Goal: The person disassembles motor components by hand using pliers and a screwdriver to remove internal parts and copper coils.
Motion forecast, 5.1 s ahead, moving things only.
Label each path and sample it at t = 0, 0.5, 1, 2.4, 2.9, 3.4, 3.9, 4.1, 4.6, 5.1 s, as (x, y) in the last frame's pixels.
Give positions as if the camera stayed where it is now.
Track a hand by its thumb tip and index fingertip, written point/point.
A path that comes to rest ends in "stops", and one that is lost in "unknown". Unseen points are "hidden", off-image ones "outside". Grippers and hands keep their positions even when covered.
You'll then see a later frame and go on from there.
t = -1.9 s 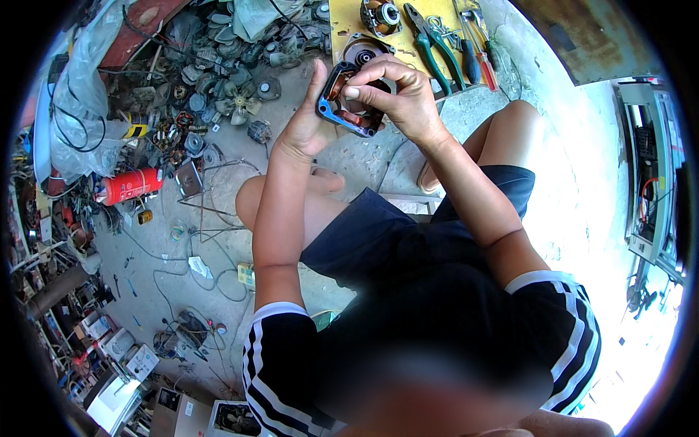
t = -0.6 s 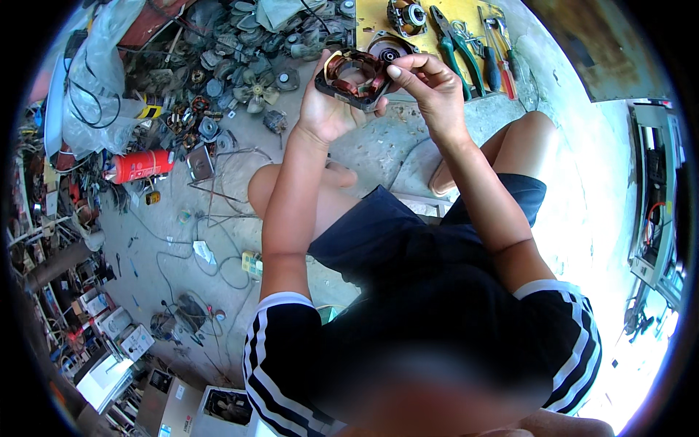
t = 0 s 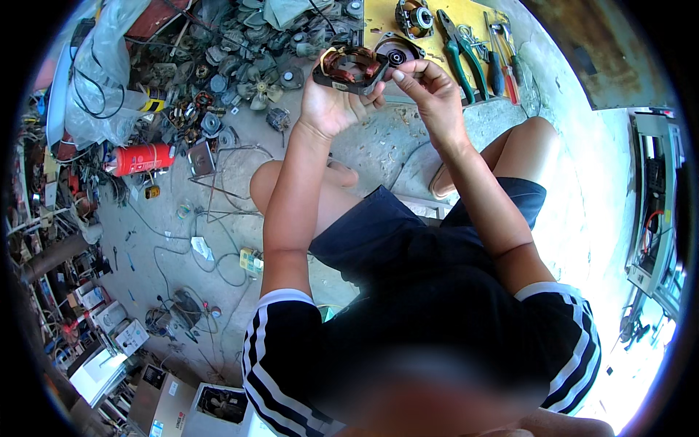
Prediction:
square motor stator with copper coils: (351, 69) (341, 66) (342, 73) (378, 77) (345, 86) hidden hidden hidden hidden hidden
left hand: (319, 51)/(371, 52) (311, 49)/(364, 49) (301, 50)/(346, 54) (355, 68)/(356, 62) (313, 56)/(289, 51) (277, 43)/(266, 41) (233, 35)/(220, 34) (245, 28)/(231, 28) (274, 31)/(267, 27) (323, 72)/(316, 54)
right hand: (395, 74)/(397, 69) (389, 77)/(377, 90) (362, 96)/(356, 96) (393, 95)/(390, 87) (362, 99)/(367, 104) (366, 127)/(372, 131) (225, 114)/(231, 118) (301, 138)/(305, 140) (397, 161)/(399, 165) (418, 146)/(415, 145)

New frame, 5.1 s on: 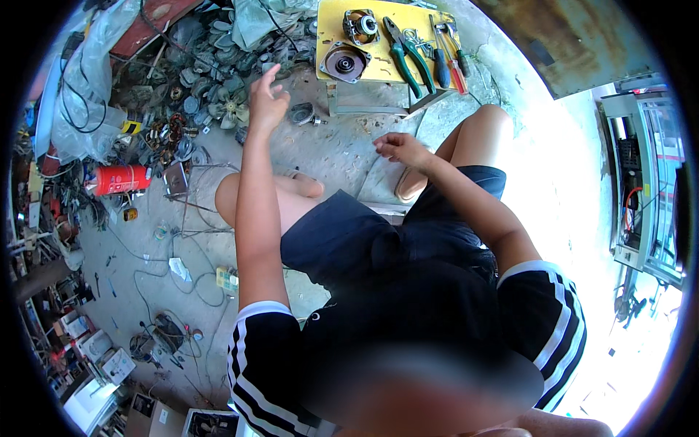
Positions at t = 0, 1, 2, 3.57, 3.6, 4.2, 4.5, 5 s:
square metal motor end cover: (345, 63) (345, 63) (345, 63) (358, 66) (357, 66) (327, 60) (322, 59) (322, 66)
dark-handled flathead screwdriver: (439, 55) (439, 55) (443, 54) (411, 64) (411, 64) (403, 75) (386, 89) (378, 93)
small metal bearing retainer ring: (345, 64) (345, 64) (345, 64) (356, 68) (355, 68) (327, 60) (321, 59) (320, 67)
left hand: (284, 84)/(278, 68) (300, 56)/(296, 43) (305, 56)/(298, 47) (324, 67)/(329, 34) (303, 53)/(329, 33) (291, 37)/(334, 30) (278, 38)/(328, 25) (275, 40)/(329, 32)
right hand: (377, 147)/(375, 147) (472, 15)/(470, 12) (436, 54)/(447, 61) (387, 76)/(384, 76) (387, 76)/(383, 76) (424, 107)/(421, 85) (414, 115)/(412, 90) (414, 125)/(398, 98)

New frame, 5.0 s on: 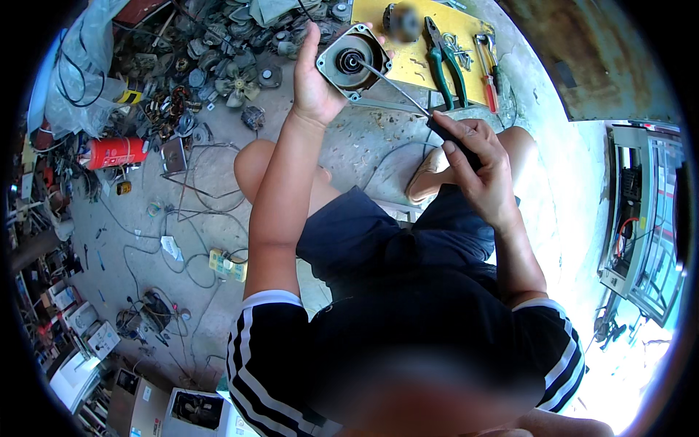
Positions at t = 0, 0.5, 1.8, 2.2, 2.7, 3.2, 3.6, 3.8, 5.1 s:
square metal motor end cover: (354, 61) (355, 61) (377, 67) (375, 67) (375, 65) (345, 59) (350, 66) (360, 67) (420, 90)
dark-handled flathead screwdriver: (426, 115) (417, 122) (420, 129) (410, 127) (407, 118) (420, 106) (455, 95) (459, 80) (459, 66)
small metal bearing retainer ring: (351, 61) (349, 60) (370, 68) (368, 67) (371, 67) (374, 51) (423, 60) (416, 45) hidden
left hand: (308, 26)/(368, 26) (310, 25)/(370, 23) (371, 41)/(393, 35) (364, 43)/(385, 35) (359, 42)/(378, 39) (315, 32)/(353, 28) (324, 37)/(361, 36) (336, 37)/(371, 39) (405, 57)/(422, 64)
right hand: (449, 149)/(438, 117) (453, 150)/(423, 125) (441, 143)/(420, 118) (418, 145)/(408, 118) (407, 143)/(405, 116) (425, 129)/(420, 99) (459, 107)/(455, 86) (466, 96)/(460, 75) (444, 86)/(465, 68)

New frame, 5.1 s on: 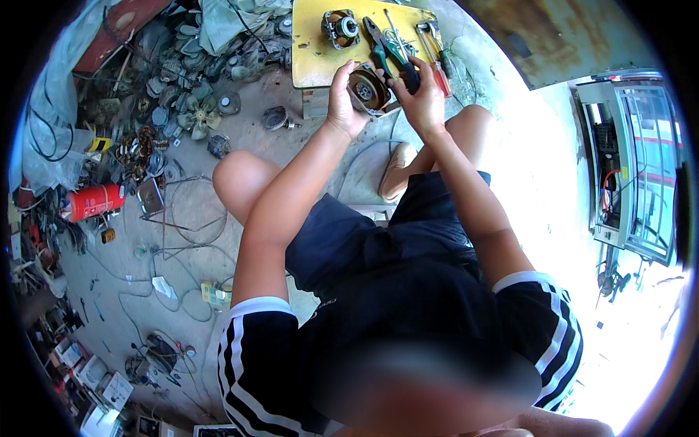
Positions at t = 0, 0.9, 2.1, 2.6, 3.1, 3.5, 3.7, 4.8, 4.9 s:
square metal motor end cover: (370, 90) (301, 68) (320, 86) (322, 92) (321, 83) stops
dark-handled flathead screwdriver: (404, 58) (388, 93) (399, 111) (400, 109) (390, 110) stops
left hand: (348, 61)/(367, 64) (258, 45)/(310, 31) (303, 55)/(347, 54) (315, 57)/(351, 66) (301, 48)/(343, 50) (303, 48)/(343, 50) (306, 48)/(342, 49) (292, 49)/(335, 44) (297, 51)/(336, 48)
right hand: (392, 81)/(411, 59) (402, 115)/(393, 92) (418, 120)/(397, 109) (418, 121)/(402, 108) (406, 127)/(393, 108) (407, 127)/(396, 107) (410, 127)/(398, 104) (403, 125)/(391, 106) (403, 126)/(393, 104)

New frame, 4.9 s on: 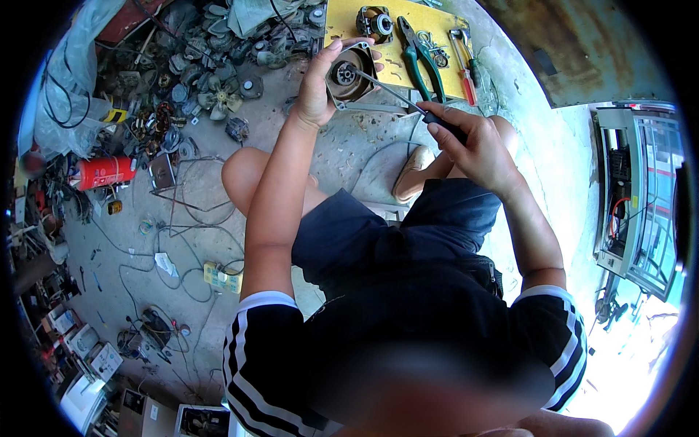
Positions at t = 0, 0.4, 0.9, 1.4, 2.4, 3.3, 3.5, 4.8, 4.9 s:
square metal motor end cover: (349, 73) (355, 77) (341, 71) (340, 69) (358, 98) (364, 87) (365, 86) (346, 82) (345, 83)
dark-handled flathead screwdriver: (416, 108) (412, 113) (413, 115) (423, 115) (422, 101) (450, 96) (475, 75) (411, 109) (410, 110)
left hand: (332, 42)/(371, 43) (342, 50)/(366, 46) (307, 40)/(358, 35) (304, 35)/(362, 34) (366, 60)/(391, 80) (351, 47)/(387, 66) (351, 46)/(386, 64) (307, 38)/(359, 55) (309, 39)/(359, 55)
right hand: (431, 130)/(423, 107) (424, 129)/(413, 114) (432, 124)/(410, 110) (443, 142)/(431, 115) (450, 111)/(431, 96) (463, 107)/(450, 94) (483, 84)/(478, 75) (429, 124)/(416, 105) (429, 125)/(415, 105)

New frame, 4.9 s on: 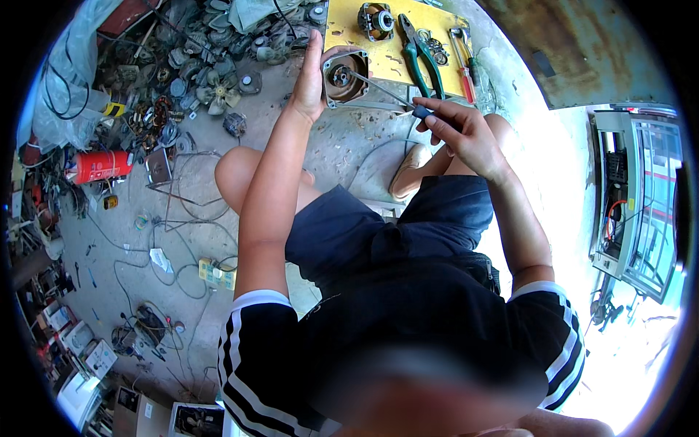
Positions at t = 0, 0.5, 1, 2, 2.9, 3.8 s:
square metal motor end cover: (345, 78) (338, 82) (332, 75) (333, 80) (329, 78) (322, 71)
dark-handled flathead screwdriver: (410, 105) (400, 108) (399, 104) (406, 99) (404, 100) (399, 85)
left hand: (310, 33)/(360, 51) (305, 38)/(356, 58) (291, 36)/(347, 46) (294, 39)/(344, 54) (287, 37)/(338, 51) (276, 36)/(328, 42)
right hand: (428, 120)/(414, 100) (422, 130)/(407, 105) (419, 123)/(404, 100) (430, 110)/(409, 92) (422, 114)/(405, 97) (424, 106)/(405, 89)

